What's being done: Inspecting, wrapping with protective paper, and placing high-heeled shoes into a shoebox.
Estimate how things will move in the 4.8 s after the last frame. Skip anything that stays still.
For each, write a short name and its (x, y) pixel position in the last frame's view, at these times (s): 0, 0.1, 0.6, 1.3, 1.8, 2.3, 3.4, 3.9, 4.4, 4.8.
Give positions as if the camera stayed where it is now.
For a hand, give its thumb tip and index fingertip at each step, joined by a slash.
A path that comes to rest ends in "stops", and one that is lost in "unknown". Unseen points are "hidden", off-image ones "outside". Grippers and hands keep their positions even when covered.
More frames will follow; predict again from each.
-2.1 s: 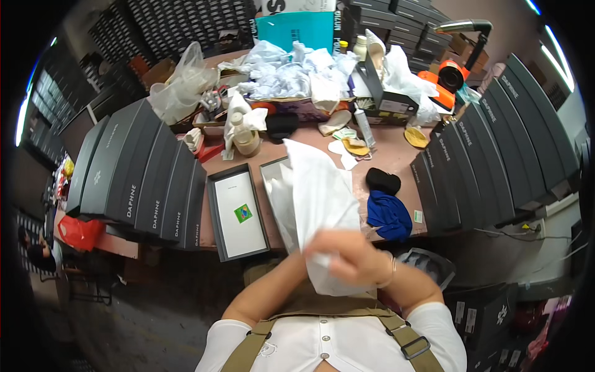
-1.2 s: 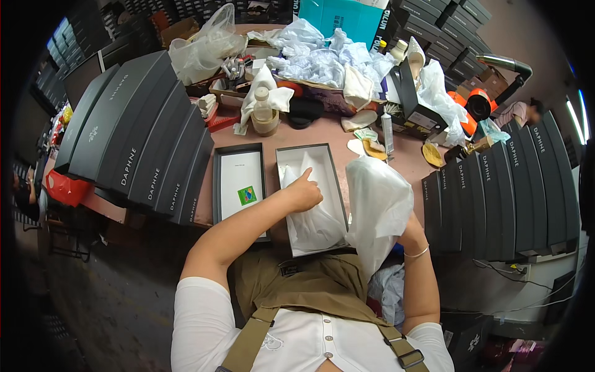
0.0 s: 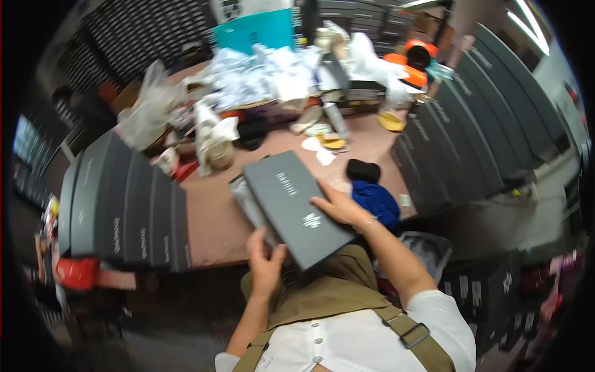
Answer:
gray shoebox base: (260, 223) (283, 221) (290, 224) (358, 147) (475, 149) (438, 154) hidden hidden hidden hidden
gray Daphne shoebox lid: (297, 206) (274, 209) (270, 210) (274, 137) (503, 164) (435, 154) hidden hidden hidden hidden
gray shoebox base: (124, 206) (124, 206) (124, 206) hidden hidden hidden hidden (134, 204) (218, 202) (303, 227)
gray Daphne shoebox lid: (98, 195) (98, 195) (98, 195) (98, 195) (98, 195) (98, 195) (98, 195) (103, 187) (212, 194) (305, 198)
left hand: (260, 243)/(259, 237) (252, 227)/(250, 222) (256, 229)/(266, 221) (238, 195)/(262, 165) (385, 212)/(388, 189) (356, 194)/(359, 182) (244, 245)/(231, 223) (79, 240)/(76, 241) (220, 261)/(196, 247) (275, 228)/(284, 223)
right hand: (311, 201)/(315, 180) (286, 200)/(296, 190) (283, 198)/(290, 195) (385, 244)/(383, 162) (497, 241)/(498, 217) (485, 266)/(474, 242) (548, 193)/(556, 185) (184, 217)/(173, 187) (272, 226)/(256, 201) (342, 210)/(330, 213)

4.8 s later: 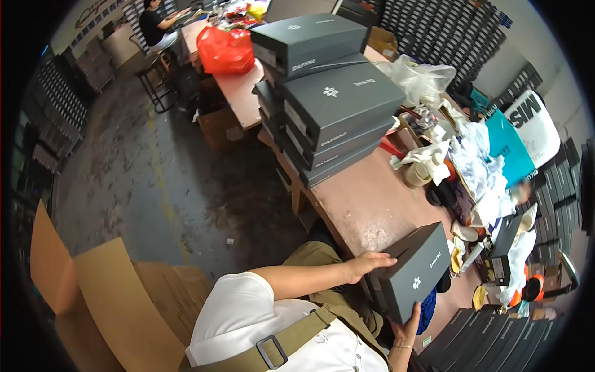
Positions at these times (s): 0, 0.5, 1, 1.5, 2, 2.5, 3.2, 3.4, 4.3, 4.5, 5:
gray shoebox base: (395, 279) (410, 264) stops
gray Daphne shoebox lid: (418, 270) (406, 245) (373, 217) stops
silver glitter high-heeled shoe: hidden hidden hidden hidden (440, 262) (411, 203) (443, 286) (439, 281) (372, 277) (369, 276) (376, 278)
white fabric dust bag: hidden hidden (416, 271) (402, 265) (436, 264) (399, 227) (386, 181) (392, 196) (385, 197) stops
white tissue paper: hidden hidden hidden hidden hidden hidden (448, 259) (451, 254) (394, 236) (397, 237) (403, 260)
left hand: (391, 259)/(393, 262) (411, 264)/(415, 228) (397, 246)/(410, 224) (404, 259)/(407, 248) (422, 263)/(426, 245) (384, 235)/(391, 235) (361, 184)/(369, 171) (388, 241)/(390, 224) (377, 252)/(386, 271) (379, 252)/(388, 277) (381, 264)/(384, 282)
right hand: (417, 302)/(407, 292) (398, 274)/(396, 269) (413, 292)/(419, 285) (416, 254)/(417, 254) (454, 262)/(452, 264) (370, 299)/(376, 297) (445, 303)/(450, 298) (430, 304)/(444, 296) (439, 275)/(444, 259) (399, 268)/(406, 258) (409, 260)/(410, 257)

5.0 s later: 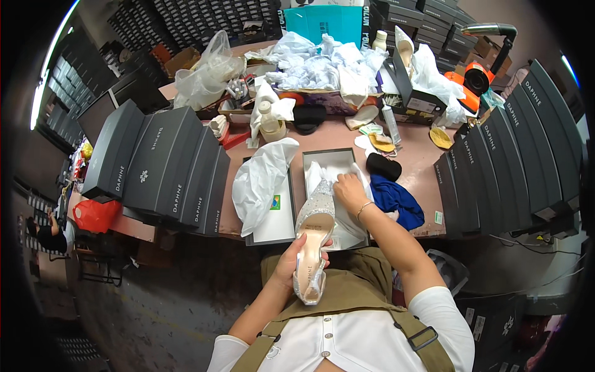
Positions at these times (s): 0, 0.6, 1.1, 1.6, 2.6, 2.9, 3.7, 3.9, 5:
silver glitter high-heeled shoe: (313, 244) (310, 230) (376, 238) (348, 223) (321, 243) (304, 239) (289, 238) (284, 242) (259, 234)
white tissue paper: (337, 195) (338, 175) (428, 276) hidden hidden hidden hidden hidden hidden
left hand: (301, 232)/(326, 236) (276, 221)/(302, 222) (326, 216)/(350, 229) (312, 228)/(334, 218) (298, 254)/(327, 243) (291, 236)/(316, 235) (296, 249)/(313, 258) (295, 251)/(308, 265) (284, 218)/(306, 211)
right hand: (340, 190)/(339, 187) (374, 177)/(374, 165) (438, 290)/(444, 281) (317, 227)/(323, 209) (308, 259)/(317, 223) (316, 276)/(304, 258) (315, 230)/(307, 205) (314, 234)/(303, 208) (321, 242)/(313, 235)

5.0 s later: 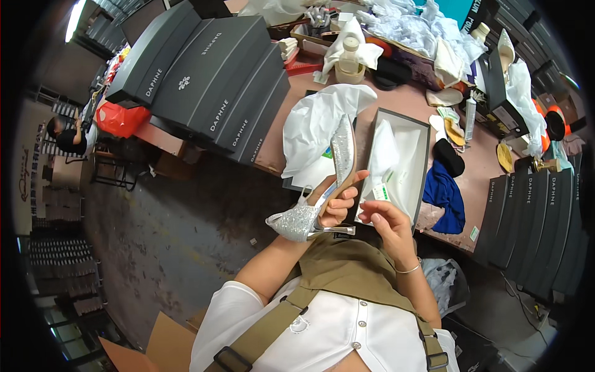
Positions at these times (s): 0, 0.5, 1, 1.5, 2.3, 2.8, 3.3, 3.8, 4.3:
silver glitter high-heeled shoe: (321, 191) (321, 192) (338, 175) (360, 176) (344, 122) stops
silver glitter high-heeled shoe: hidden hidden hidden hidden (399, 154) (376, 114) (322, 131) (323, 172) (325, 176)
white fabric dust bag: (383, 160) (383, 160) (383, 160) (383, 160) (402, 154) (377, 120) (325, 137) (312, 169) (308, 173)
white paper tags: hidden (376, 207) (376, 207) (376, 207) (376, 207) (376, 207) (391, 245) (398, 207) (402, 148)
left hand: (340, 173)/(367, 174) (335, 175)/(369, 174) (323, 161)/(326, 144) (335, 163)/(326, 141) (373, 200)/(366, 168) (374, 103)/(369, 95) (288, 115)/(301, 109) (267, 132)/(277, 136) (268, 137)/(274, 145)
right hand: (373, 216)/(365, 204) (344, 242)/(340, 232) (344, 238)/(368, 185) (391, 205)/(377, 187) (392, 181)/(388, 179) (397, 154)/(393, 143) (390, 271)/(389, 246) (417, 247)/(419, 234) (369, 213)/(373, 180)

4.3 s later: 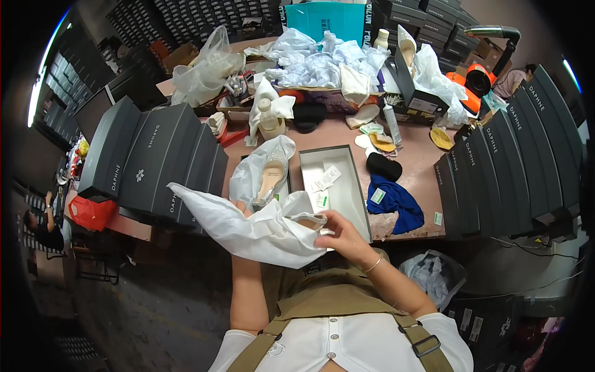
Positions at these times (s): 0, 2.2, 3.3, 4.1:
silver glitter high-heeled shoe: (270, 226) (311, 252) (307, 257) (314, 258)
white fabric dust bag: (256, 228) (332, 214) stops
white tissue paper: hidden (279, 207) (325, 179) (325, 179)
left hand: (216, 208)/(222, 213) (293, 229)/(329, 235) (266, 219)/(288, 210) (274, 214)/(287, 193)
right hand: (316, 243)/(312, 215) (316, 223)/(310, 209) (279, 251)/(284, 222) (336, 259)/(329, 238)

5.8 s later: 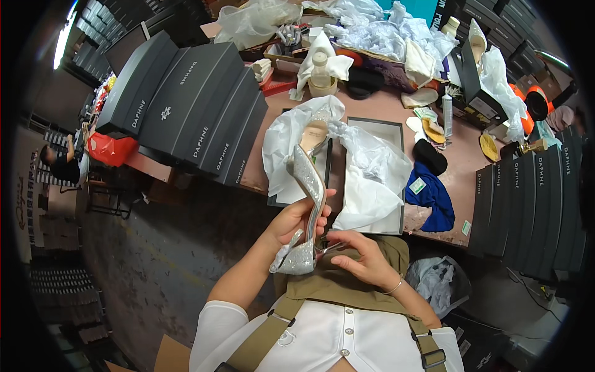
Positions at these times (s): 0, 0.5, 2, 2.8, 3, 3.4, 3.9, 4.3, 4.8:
silver glitter high-heeled shoe: (309, 212) (319, 217) (358, 175) (369, 160) stops
white tissue paper: (374, 153) (374, 153) (386, 122) (358, 205) (359, 208) (364, 217) (344, 191) (345, 195) (336, 198)
small white tissue sheet: hidden hidden hidden hidden hidden hidden (465, 163) (494, 186) (494, 186)
left hand: (314, 194)/(333, 192) (325, 189)/(354, 186) (361, 191)/(338, 160) (321, 175)/(318, 165) (348, 184)/(344, 171) (323, 199)/(327, 189) (308, 178)/(304, 166) (289, 168)/(301, 160) (274, 159)/(268, 162)
right hand: (334, 259)/(333, 233) (336, 260)/(335, 244) (409, 139)/(409, 137) (415, 232)/(418, 220) (373, 216)/(372, 192) (400, 190)/(394, 188) (446, 162)/(459, 135) (380, 196)/(380, 190) (411, 224)/(414, 217)

